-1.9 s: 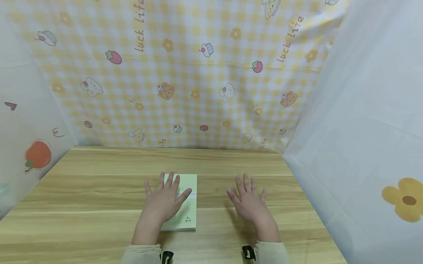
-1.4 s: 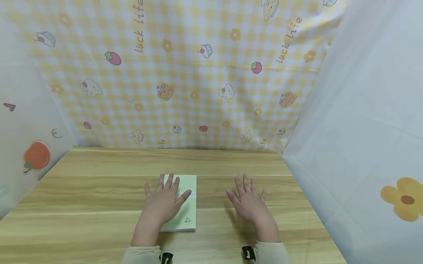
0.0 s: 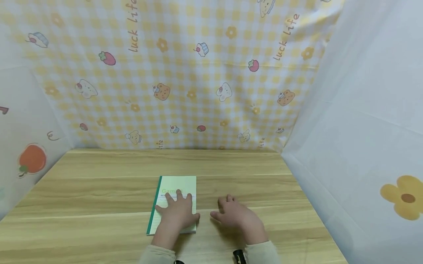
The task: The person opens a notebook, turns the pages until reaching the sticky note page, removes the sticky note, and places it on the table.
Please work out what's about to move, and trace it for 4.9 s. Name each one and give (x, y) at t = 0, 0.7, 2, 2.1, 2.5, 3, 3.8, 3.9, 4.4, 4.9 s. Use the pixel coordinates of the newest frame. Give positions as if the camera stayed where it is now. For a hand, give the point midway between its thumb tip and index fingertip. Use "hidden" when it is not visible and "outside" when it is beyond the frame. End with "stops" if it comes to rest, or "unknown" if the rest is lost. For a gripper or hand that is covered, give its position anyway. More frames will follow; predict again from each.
lined notebook with light green cover: (174, 204) (187, 204) (172, 204) stops
left hand: (192, 207) (199, 204) (120, 206) unknown
right hand: (212, 207) (208, 220) (211, 219) (211, 219) (213, 219) (214, 217) (210, 220) (210, 221) (209, 221) (211, 225)

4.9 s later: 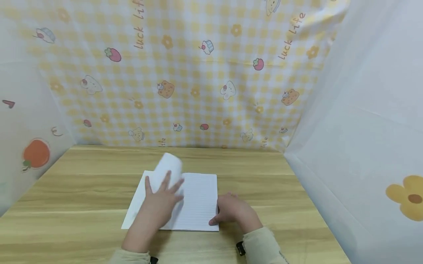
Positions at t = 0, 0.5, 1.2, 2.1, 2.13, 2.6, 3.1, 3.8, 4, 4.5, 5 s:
left hand: (172, 199) (185, 218) (184, 224) (185, 222) (185, 221) (175, 191) unknown
right hand: (214, 224) (214, 221) (211, 218) (208, 219) (208, 219) (212, 221) (211, 219) (211, 215) (211, 215) (212, 217) (214, 221)

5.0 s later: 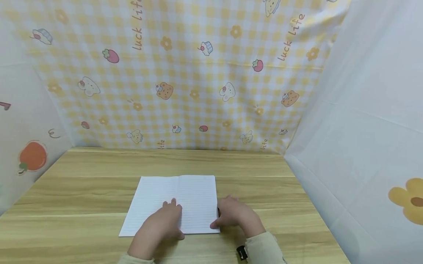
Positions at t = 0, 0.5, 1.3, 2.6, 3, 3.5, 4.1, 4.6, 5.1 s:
left hand: (180, 225) (180, 225) (181, 220) (174, 216) (177, 226) (177, 228) stops

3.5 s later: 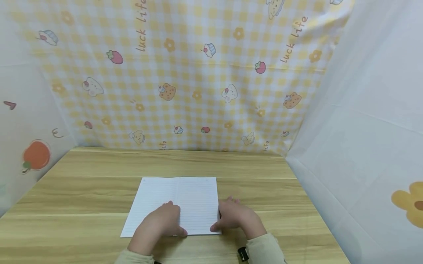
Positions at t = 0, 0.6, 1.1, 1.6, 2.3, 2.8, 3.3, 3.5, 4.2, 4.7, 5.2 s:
left hand: (178, 229) (179, 231) (180, 230) (179, 230) (175, 225) (163, 193) unknown
right hand: (210, 220) (215, 227) (213, 227) (211, 220) (217, 214) (219, 222) stops

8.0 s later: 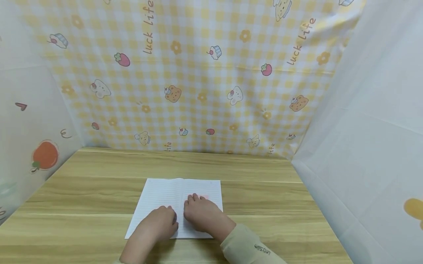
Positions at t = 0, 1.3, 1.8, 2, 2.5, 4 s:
pink square sticky note: (200, 201) (199, 200) (195, 198) (194, 198) (199, 195) (240, 195)
left hand: (172, 227) (169, 214) stops
right hand: (186, 210) (187, 208) (190, 206) (189, 203) (196, 196) (241, 200)

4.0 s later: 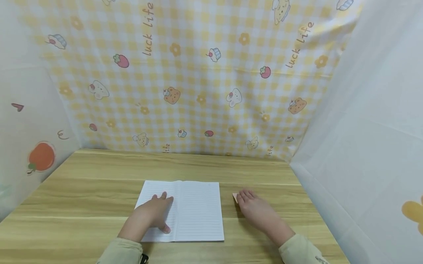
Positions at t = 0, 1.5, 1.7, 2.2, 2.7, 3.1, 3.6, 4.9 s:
right hand: (240, 202) (242, 200) (243, 200) (243, 201) (243, 205) (228, 207) (231, 207) (240, 203)

